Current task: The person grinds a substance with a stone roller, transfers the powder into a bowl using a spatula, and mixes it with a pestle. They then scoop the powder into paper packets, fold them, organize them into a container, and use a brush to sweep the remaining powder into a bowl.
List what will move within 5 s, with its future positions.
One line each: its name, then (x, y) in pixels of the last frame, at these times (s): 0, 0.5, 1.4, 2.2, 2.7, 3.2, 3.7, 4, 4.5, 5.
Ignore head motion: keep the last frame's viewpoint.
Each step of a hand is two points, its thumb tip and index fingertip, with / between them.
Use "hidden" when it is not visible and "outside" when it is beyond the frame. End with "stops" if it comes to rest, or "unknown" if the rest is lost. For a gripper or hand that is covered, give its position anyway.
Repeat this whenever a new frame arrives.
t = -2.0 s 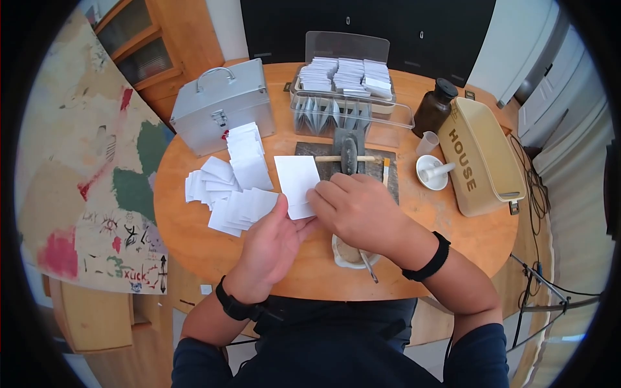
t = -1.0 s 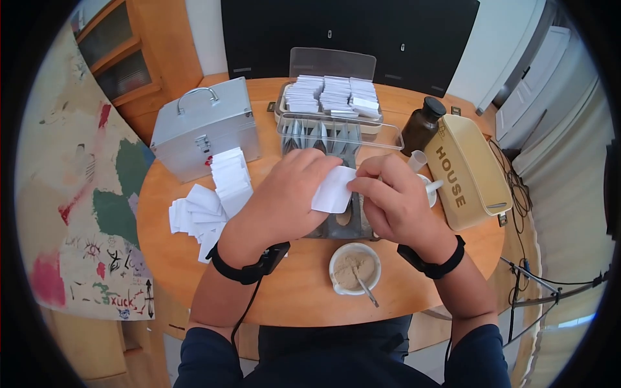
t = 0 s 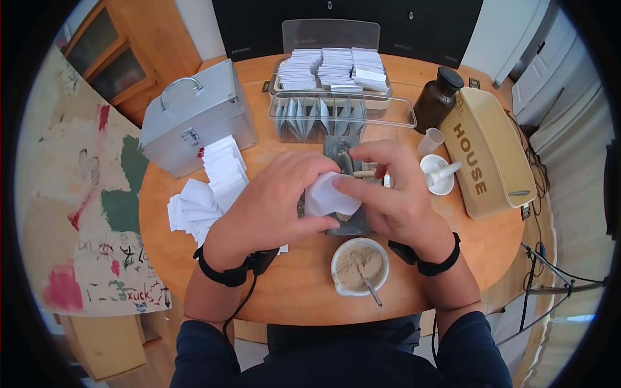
white paper packet: (330, 196) (332, 211) (320, 287) (324, 281) (327, 272) (329, 272) (331, 274) (328, 272) (321, 265) (335, 280)
metal spoon: (368, 282) (368, 282) (370, 276) (379, 275) (385, 272) (390, 272) (361, 288) (390, 270) (387, 277) (387, 277)
left hand: (332, 227)/(336, 172) (328, 243)/(333, 181) (318, 305)/(317, 268) (331, 304)/(318, 262) (331, 299)/(322, 253) (333, 299)/(321, 252) (336, 299)/(324, 256) (332, 296)/(319, 252) (342, 288)/(311, 247) (337, 285)/(311, 249)
right hand: (360, 192)/(347, 186) (410, 277)/(407, 267) (391, 292)/(393, 282) (405, 291)/(407, 288) (404, 281)/(400, 278) (414, 278)/(407, 276) (387, 297)/(382, 293) (412, 278)/(411, 271) (413, 277)/(434, 259) (350, 281)/(350, 265)

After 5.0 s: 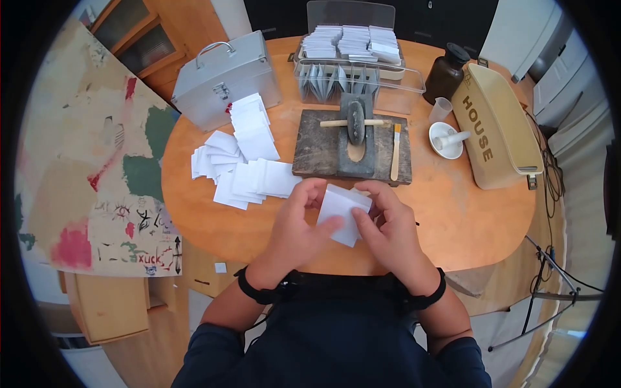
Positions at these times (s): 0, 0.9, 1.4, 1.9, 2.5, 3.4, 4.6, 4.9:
white paper packet: (343, 213) (320, 218) (301, 211) (303, 203) (419, 61) (422, 73) (410, 71) (398, 68)
left hand: (344, 218)/(323, 183) (313, 208)/(308, 204) (294, 203)/(290, 201) (276, 190)/(272, 178) (261, 184)/(257, 174) (253, 187)/(251, 180) (260, 188)/(258, 182) (258, 188)/(258, 182)
right hand: (356, 214)/(357, 198) (336, 207)/(331, 203) (318, 200)/(314, 199) (329, 197)/(326, 194) (435, 59)/(437, 62) (430, 62)/(435, 73) (417, 57)/(426, 64) (406, 55)/(415, 65)

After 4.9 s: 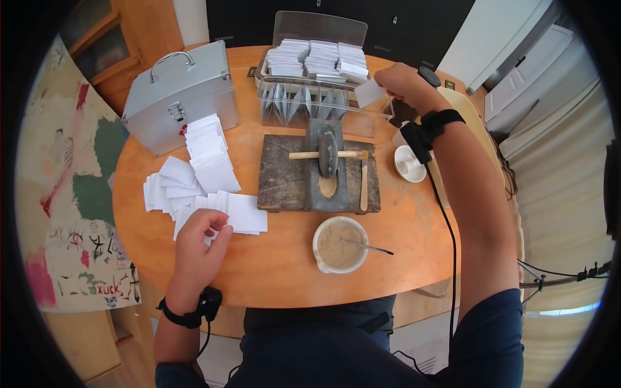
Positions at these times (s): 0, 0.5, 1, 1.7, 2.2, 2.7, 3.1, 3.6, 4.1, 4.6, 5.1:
white paper packet: (370, 92) (361, 91) (361, 91) (366, 99) (358, 102) (355, 112) (359, 103) (360, 107) stops
right hand: (379, 79)/(388, 90) (372, 80)/(374, 88) (368, 87)/(373, 84) (378, 94)/(374, 90) (370, 101)/(366, 94) (355, 97)/(355, 106) (367, 91)/(364, 90) (368, 98)/(368, 98) (368, 103)/(364, 102) (380, 103)/(381, 100) (424, 167)/(423, 164)

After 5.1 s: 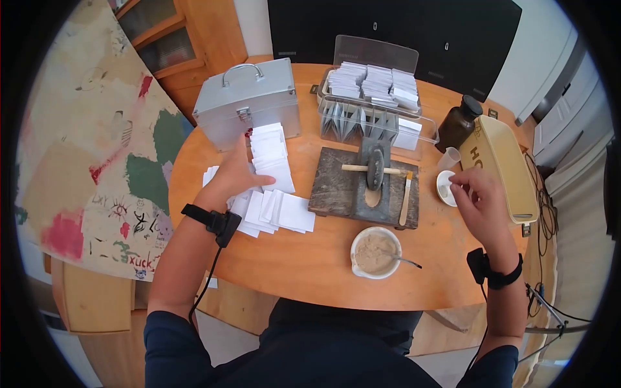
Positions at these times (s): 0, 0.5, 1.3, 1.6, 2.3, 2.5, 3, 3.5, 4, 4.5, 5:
thick stack of white paper packets: (271, 154) (272, 154) (281, 160) (280, 143) stops
thin bunch of white paper packets: (276, 178) (277, 176) (279, 177) (281, 159) (286, 174) (286, 174) (286, 174) (281, 173) (272, 166) (421, 113) (410, 129)
left hand: (271, 179)/(249, 136) (275, 168)/(247, 134) (275, 165)/(270, 156) (274, 147)/(268, 141) (278, 155)/(260, 134) (255, 128)/(266, 131) (205, 139)/(216, 145) (207, 142)/(217, 149) (214, 142)/(222, 148) (223, 140)/(231, 147) (227, 141)/(234, 147)
right hand: (456, 187)/(456, 184) (445, 223)/(444, 219) (411, 235)/(411, 230) (396, 241)/(394, 237) (382, 239)/(379, 233) (364, 213)/(362, 209) (292, 181)/(288, 173) (288, 179)/(286, 156) (280, 168)/(279, 162) (429, 116)/(427, 107) (428, 123)/(423, 116)

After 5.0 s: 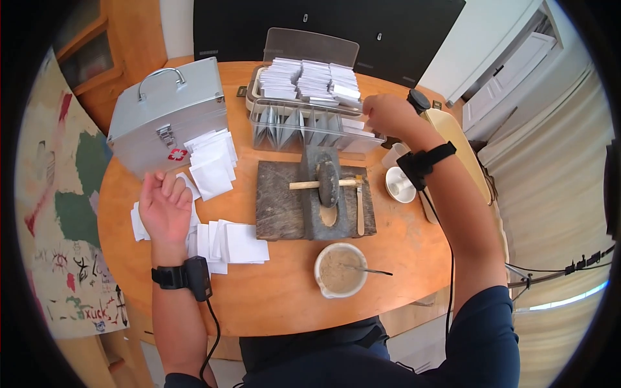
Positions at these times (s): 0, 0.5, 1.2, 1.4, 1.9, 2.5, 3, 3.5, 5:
thick stack of white paper packets: (213, 163) (213, 163) (211, 160) (216, 158) (206, 161) (204, 168) (210, 160) (214, 177) (208, 169)
small stack of white paper packets: hidden hidden (211, 145) (217, 143) (203, 146) (204, 157) (211, 148) (218, 167) (357, 131)
left hand: (149, 171)/(159, 179) (147, 173)/(159, 178) (198, 180)/(191, 165) (208, 183)/(197, 163) (205, 179)/(185, 161) (204, 180)/(189, 158) (203, 186)/(187, 157) (220, 188)/(208, 162) (211, 189)/(207, 163)
right hand: (375, 122)/(369, 114) (332, 113)/(326, 111) (221, 168)/(233, 129) (225, 170)/(238, 135) (220, 168)/(212, 130) (221, 165)/(204, 150) (217, 154)/(212, 144) (226, 174)/(220, 164) (358, 113)/(354, 116)

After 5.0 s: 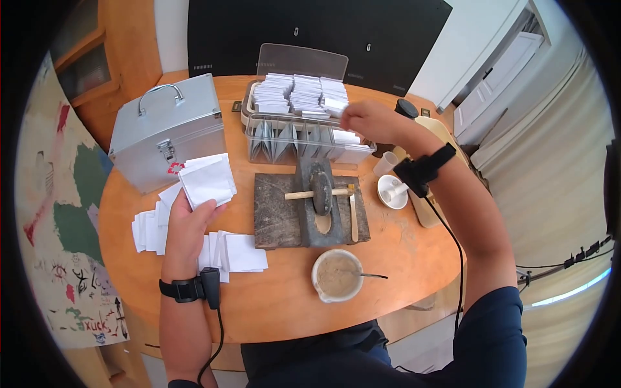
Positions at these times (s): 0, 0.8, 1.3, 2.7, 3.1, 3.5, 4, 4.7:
thick stack of white paper packets: (208, 181) (207, 181) (208, 181) (209, 182) (209, 181) (210, 182) (219, 184) (351, 115)
left hand: (211, 200)/(206, 176) (211, 201)/(207, 177) (212, 200)/(206, 176) (212, 201)/(208, 176) (212, 201)/(209, 177) (213, 202)/(210, 177) (222, 206)/(218, 179) (212, 198)/(209, 175)
right hand: (348, 124)/(344, 128) (354, 134)/(355, 144) (353, 137)/(358, 149) (354, 129)/(360, 142) (352, 130)/(358, 142) (352, 129)/(356, 139) (282, 150)/(275, 133) (355, 115)/(358, 108)

